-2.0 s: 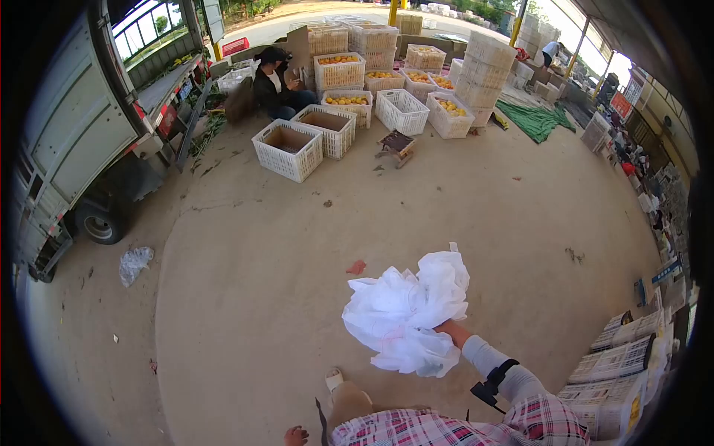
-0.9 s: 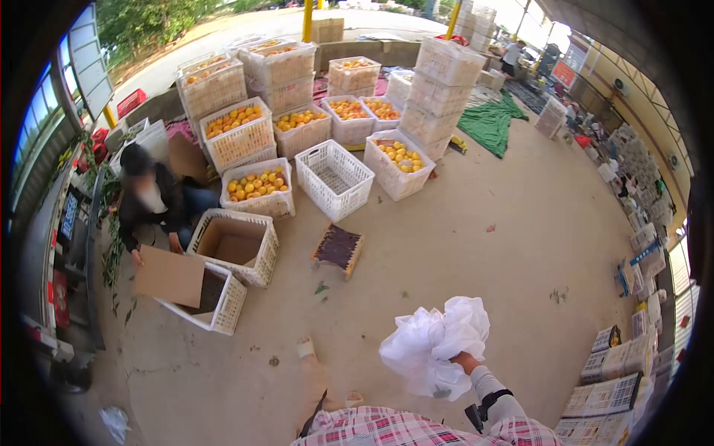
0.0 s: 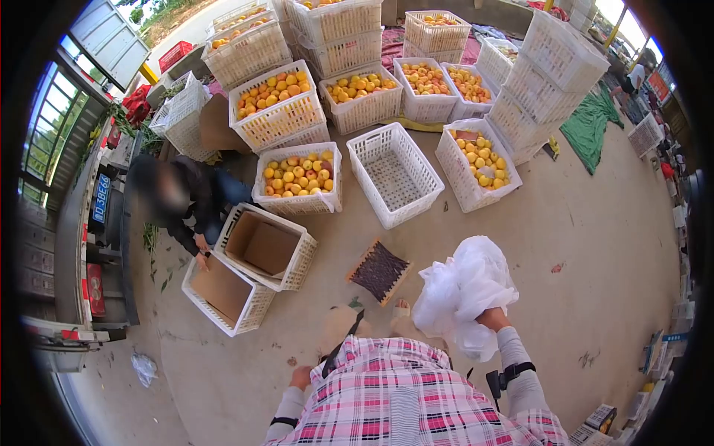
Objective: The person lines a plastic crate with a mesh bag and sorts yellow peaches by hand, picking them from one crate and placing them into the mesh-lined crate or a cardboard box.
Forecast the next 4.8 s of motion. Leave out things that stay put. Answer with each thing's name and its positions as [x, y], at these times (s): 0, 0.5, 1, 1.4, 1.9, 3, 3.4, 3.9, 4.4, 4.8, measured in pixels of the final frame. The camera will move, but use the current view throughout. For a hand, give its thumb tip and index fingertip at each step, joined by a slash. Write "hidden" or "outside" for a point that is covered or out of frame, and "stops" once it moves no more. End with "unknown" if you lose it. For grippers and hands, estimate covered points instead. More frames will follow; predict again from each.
bundle of white mesh bags: [465, 293] [434, 205] [379, 83] [362, 89] stops
empty white plastic crate: [394, 173] [394, 173] [394, 173] [394, 173] [394, 173] [388, 170] [383, 162] stops
mesh-lined crate of yellow peaches: [298, 178] [298, 178] [298, 178] [298, 178] [298, 178] [302, 179] [301, 187] [301, 187] [302, 186] [309, 191]
left hand: [313, 374]/[312, 371] [317, 311]/[318, 312] [281, 216]/[283, 219] [315, 224]/[315, 223] [325, 227]/[332, 235] [320, 191]/[321, 187] [298, 245]/[295, 243] [287, 262]/[288, 266] stops
right hand: [468, 315]/[472, 294] [428, 191]/[425, 170] [361, 62]/[370, 53] [358, 196]/[359, 194] [379, 191]/[382, 193] [387, 207]/[385, 202] [377, 189]/[374, 177] [341, 183]/[334, 175] [339, 189]/[338, 187] [328, 215]/[327, 209]

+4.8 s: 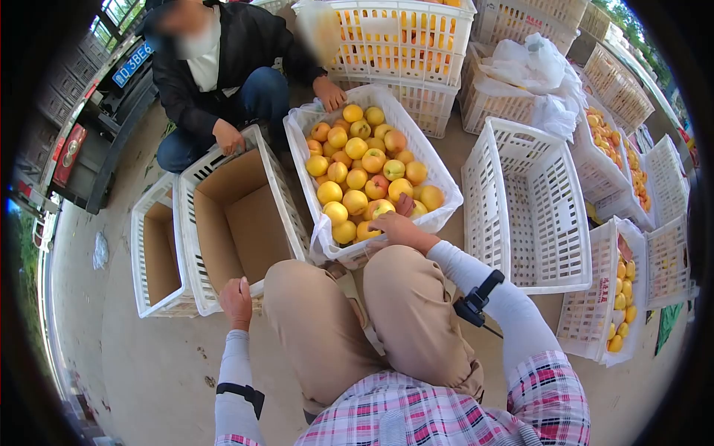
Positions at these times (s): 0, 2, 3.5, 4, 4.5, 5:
white mesh bag: hidden [625, 149] [602, 142] [624, 122] [540, 223] [546, 253]
cardboard-lined white crate: [240, 221] [244, 205] stops
left hand: [243, 279]/[243, 287] [303, 241]/[302, 235] [539, 113]/[534, 112] [551, 77]/[554, 71] [489, 227]/[493, 228] [500, 201]/[505, 199]
right hand: [378, 244]/[381, 230] [678, 175]/[680, 168] unknown

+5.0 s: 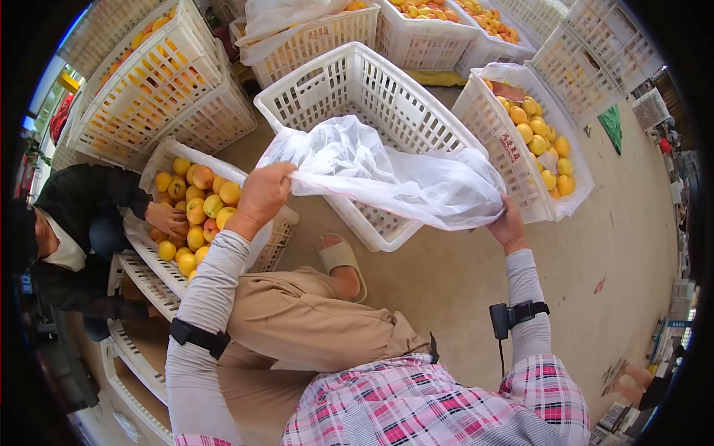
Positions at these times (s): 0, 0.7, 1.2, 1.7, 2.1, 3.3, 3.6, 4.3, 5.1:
white mesh bag: [385, 178] [302, 80] [299, 95] [297, 102] [244, 109] [342, 131] [476, 56] [441, 70] [441, 70]
left hand: [285, 176]/[293, 168] [125, 13]/[140, 18] outside [124, 66]/[140, 57] [88, 69]/[119, 48] [273, 94]/[288, 85] [238, 142]/[242, 143] [250, 175]/[247, 173] [239, 180]/[243, 177]
right hand: [501, 191]/[489, 185] [473, 74]/[488, 53] [292, 67]/[307, 43] outside [285, 50]/[279, 51] [377, 118]/[369, 108] [504, 6]/[513, 7] [256, 32]/[257, 29] outside

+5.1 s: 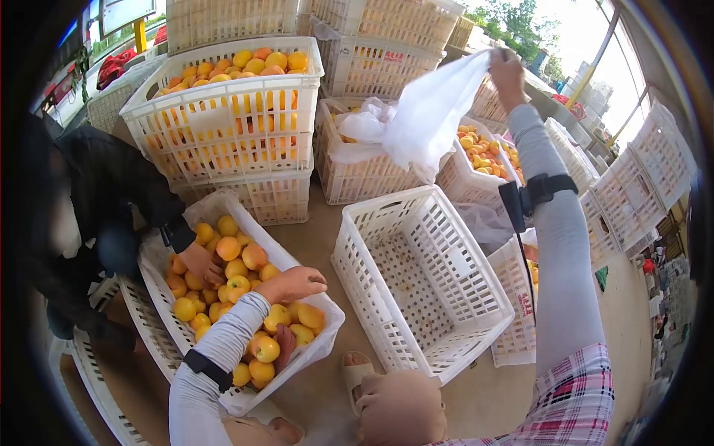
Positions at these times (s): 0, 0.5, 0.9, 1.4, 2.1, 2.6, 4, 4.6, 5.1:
white mesh bag: [433, 114] [567, 107] [585, 238] [505, 232] [530, 248] [453, 319] [450, 303] [438, 307] [446, 311]
left hand: [324, 294]/[321, 289] [377, 247]/[373, 230] [574, 297]/[562, 236] [430, 127]/[429, 117] [432, 292]/[437, 288] [364, 341]/[365, 341] [365, 327]/[366, 326] [342, 321]/[346, 322] [333, 285]/[338, 285]
right hand: [485, 63]/[482, 66] [657, 137]/[641, 139] [645, 197]/[630, 188] [626, 179]/[616, 171] [595, 255]/[587, 244] [502, 378]/[494, 379] [496, 168]/[490, 160] [516, 271]/[523, 262] [525, 311]/[516, 310]

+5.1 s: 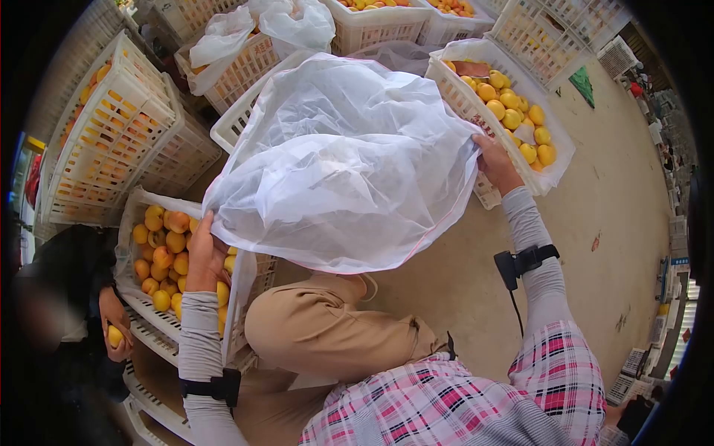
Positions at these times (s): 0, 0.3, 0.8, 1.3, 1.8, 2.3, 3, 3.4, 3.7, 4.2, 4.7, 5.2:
white mesh bag: [346, 173] [333, 138] [314, 117] [327, 156] [338, 163] [363, 164] [411, 126] [436, 106] [447, 108] [355, 114] outside [310, 82]
left hand: [210, 211]/[221, 206] [181, 188]/[193, 180] [171, 200]/[180, 188] [207, 214]/[210, 197] [217, 212]/[229, 202] [246, 129]/[243, 125] [316, 82]/[312, 75] [388, 48]/[380, 19] [306, 72]/[315, 72] [223, 100]/[224, 98] unknown
right hand: [471, 136]/[464, 139] [493, 91]/[477, 90] [481, 65]/[467, 59] [499, 128]/[486, 125] [502, 142]/[490, 139] [495, 108]/[485, 108] [517, 97]/[506, 94] [528, 114]/[500, 92] [580, 77]/[565, 68] [466, 21]/[454, 22] unknown

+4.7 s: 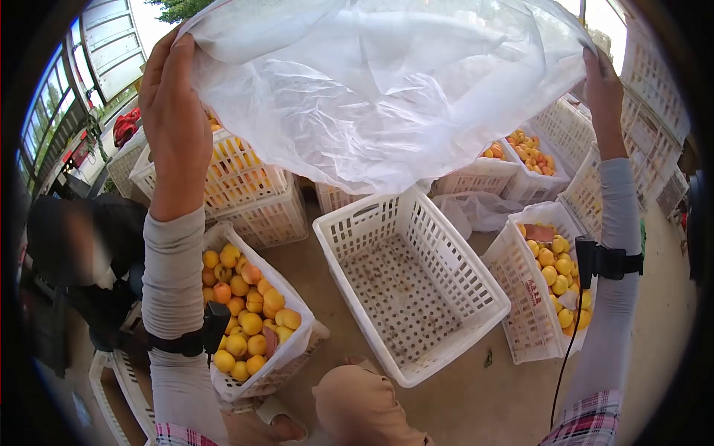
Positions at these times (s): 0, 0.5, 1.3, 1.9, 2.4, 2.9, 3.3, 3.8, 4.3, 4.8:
white mesh bag: [379, 89] [414, 227] [432, 295] [434, 284] [425, 281] [427, 300] [425, 308] [401, 279] [411, 300] [404, 283]
left hand: [198, 50]/[204, 32] [371, 321]/[378, 318] [386, 400]/[396, 397] [377, 279]/[381, 276] [370, 226]/[372, 234] [326, 222]/[330, 224] [349, 232]/[352, 232] [357, 217]/[347, 218] [361, 256]/[372, 245] [368, 226]/[370, 225]
right hand: [584, 53]/[583, 45] [542, 248]/[536, 243] [516, 305]/[510, 302] [520, 262]/[527, 248] [406, 244]/[413, 235] [368, 305]/[370, 293] [399, 245]/[397, 239] [414, 255]/[411, 242] [407, 291]/[404, 278] [412, 236]/[414, 221]

